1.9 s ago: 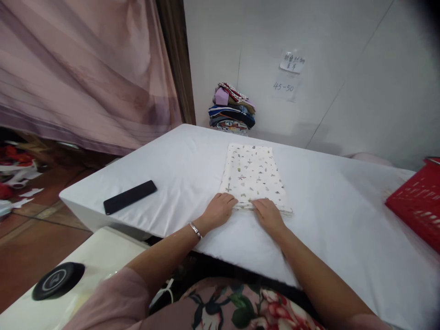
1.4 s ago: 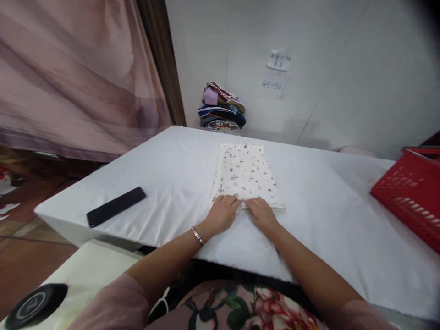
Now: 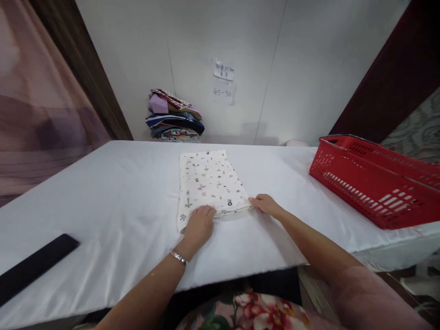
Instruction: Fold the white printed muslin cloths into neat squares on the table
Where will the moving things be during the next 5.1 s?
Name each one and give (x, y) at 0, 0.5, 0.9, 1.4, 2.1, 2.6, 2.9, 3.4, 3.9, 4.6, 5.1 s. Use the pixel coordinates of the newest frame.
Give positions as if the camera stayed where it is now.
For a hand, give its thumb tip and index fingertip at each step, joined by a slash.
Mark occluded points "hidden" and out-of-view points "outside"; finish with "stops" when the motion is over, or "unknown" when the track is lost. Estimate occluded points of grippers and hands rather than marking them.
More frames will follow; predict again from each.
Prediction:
white printed muslin cloth: (210, 182) (209, 182) (210, 181) (210, 182) (211, 184) (212, 186) (212, 187) (214, 196) (213, 204) (213, 204) (212, 221)
left hand: (207, 221)/(216, 215) (207, 221)/(216, 214) (208, 220)/(216, 214) (208, 221)/(216, 215) (202, 223)/(215, 211) (189, 228)/(203, 214) (179, 231)/(194, 216) (172, 249)/(193, 230) (173, 255)/(186, 238) (172, 250)/(184, 239) (165, 257)/(176, 242)
right hand: (250, 199)/(257, 206) (249, 202)/(254, 205) (250, 200)/(253, 201) (249, 204)/(254, 206) (250, 202)/(252, 205) (246, 206)/(252, 208) (246, 208)/(254, 209) (253, 213)/(251, 209) (261, 220)/(254, 218) (261, 232)/(252, 224) (267, 242)/(258, 230)

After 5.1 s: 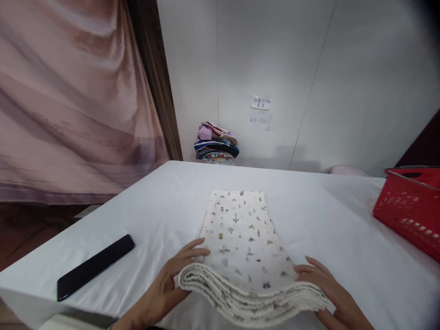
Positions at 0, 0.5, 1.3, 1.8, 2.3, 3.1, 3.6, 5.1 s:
white printed muslin cloth: (244, 255) (241, 211) (241, 206) (244, 151) (240, 223) (239, 219) (238, 222) (240, 222)
left hand: (197, 284)/(208, 269) (218, 185)/(218, 187) (217, 177)/(217, 180) (183, 95)/(190, 100) (216, 138)/(216, 141) (208, 204)/(210, 197) (203, 225)/(209, 221) (199, 235)/(208, 231)
right hand: (313, 305)/(299, 284) (270, 188)/(269, 192) (271, 185)/(272, 184) (316, 117)/(316, 110) (277, 147)/(279, 145) (281, 219)/(274, 210) (283, 238)/(270, 229) (283, 241)/(270, 239)

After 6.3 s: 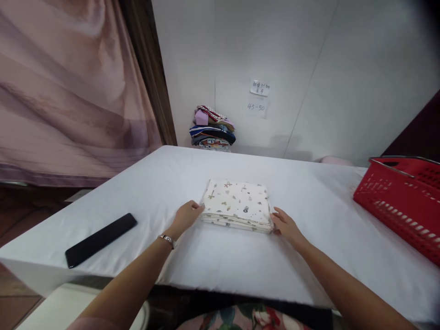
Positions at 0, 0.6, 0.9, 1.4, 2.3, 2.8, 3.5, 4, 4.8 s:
white printed muslin cloth: (236, 203) (240, 213) (239, 212) (245, 212) (233, 209) (241, 205) (252, 202) stops
left hand: (203, 206)/(198, 210) (214, 221)/(207, 227) (215, 221)/(207, 212) (213, 217)/(209, 204) (209, 189)/(200, 187) (224, 175)/(221, 170) (226, 205)/(224, 201) (230, 219)/(228, 222) (232, 223)/(230, 228)
right hand: (271, 214)/(273, 209) (279, 208)/(281, 204) (270, 211)/(273, 209) (277, 216)/(275, 212) (269, 201)/(267, 195) (264, 206)/(264, 207) (279, 213)/(279, 208) (245, 218)/(242, 220) (241, 221)/(237, 221)

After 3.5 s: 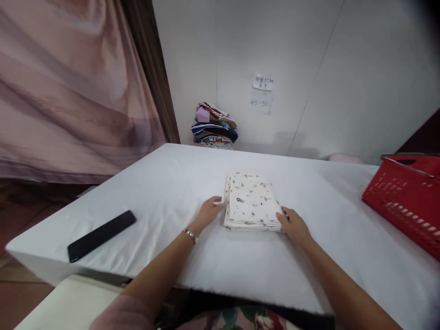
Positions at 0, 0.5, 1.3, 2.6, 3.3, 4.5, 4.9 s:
left hand: (224, 204)/(222, 200) (227, 219)/(226, 222) (230, 223)/(227, 227) (228, 222)/(229, 229) (228, 220)/(225, 229) (227, 223)/(229, 225) (226, 220)/(223, 225)
right hand: (279, 213)/(279, 208) (243, 218)/(240, 220) (238, 221)/(234, 220) (238, 222)/(235, 221) (245, 211)/(240, 205) (235, 227)/(232, 217) (243, 216)/(237, 208)

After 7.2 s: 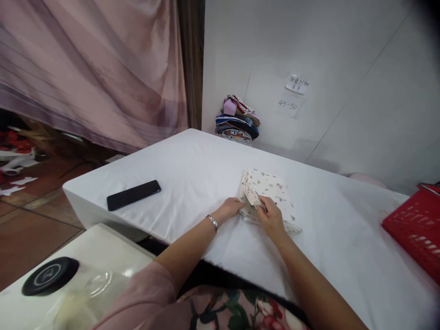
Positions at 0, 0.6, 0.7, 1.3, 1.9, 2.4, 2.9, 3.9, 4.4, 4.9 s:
left hand: (246, 204)/(240, 208) (251, 207)/(247, 209) (251, 208)/(247, 211) (248, 206)/(245, 212) (252, 201)/(251, 208) (255, 195)/(253, 199) (256, 199)/(252, 204) (259, 220)/(254, 222) (257, 222)/(252, 225) (259, 221)/(252, 212)
right hand: (260, 206)/(257, 197) (258, 207)/(254, 198) (257, 209)/(251, 201) (256, 212)/(250, 203) (274, 222)/(269, 209) (271, 222)/(276, 204) (295, 227)/(293, 207) (302, 227)/(301, 214) (299, 224)/(295, 206) (257, 213)/(255, 205)

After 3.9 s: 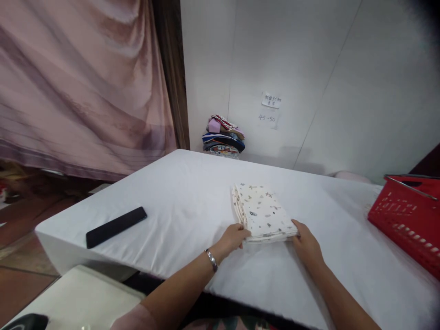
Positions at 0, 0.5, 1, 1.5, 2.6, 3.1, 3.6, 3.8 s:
white printed muslin cloth: (261, 214) (260, 212) (262, 211) (262, 210) (261, 213) (247, 214) stops
left hand: (250, 234)/(245, 237) (248, 236)/(243, 240) (250, 235)/(243, 226) (249, 238)/(244, 226) (234, 191)/(232, 188) (216, 214)/(210, 208) (223, 224)/(228, 219) (228, 224)/(234, 222)
right hand: (294, 234)/(291, 221) (289, 231)/(283, 213) (247, 226)/(246, 218) (247, 232)/(242, 220) (250, 247)/(241, 228) (280, 250)/(265, 236) (270, 238)/(265, 232) (265, 234)/(263, 237)

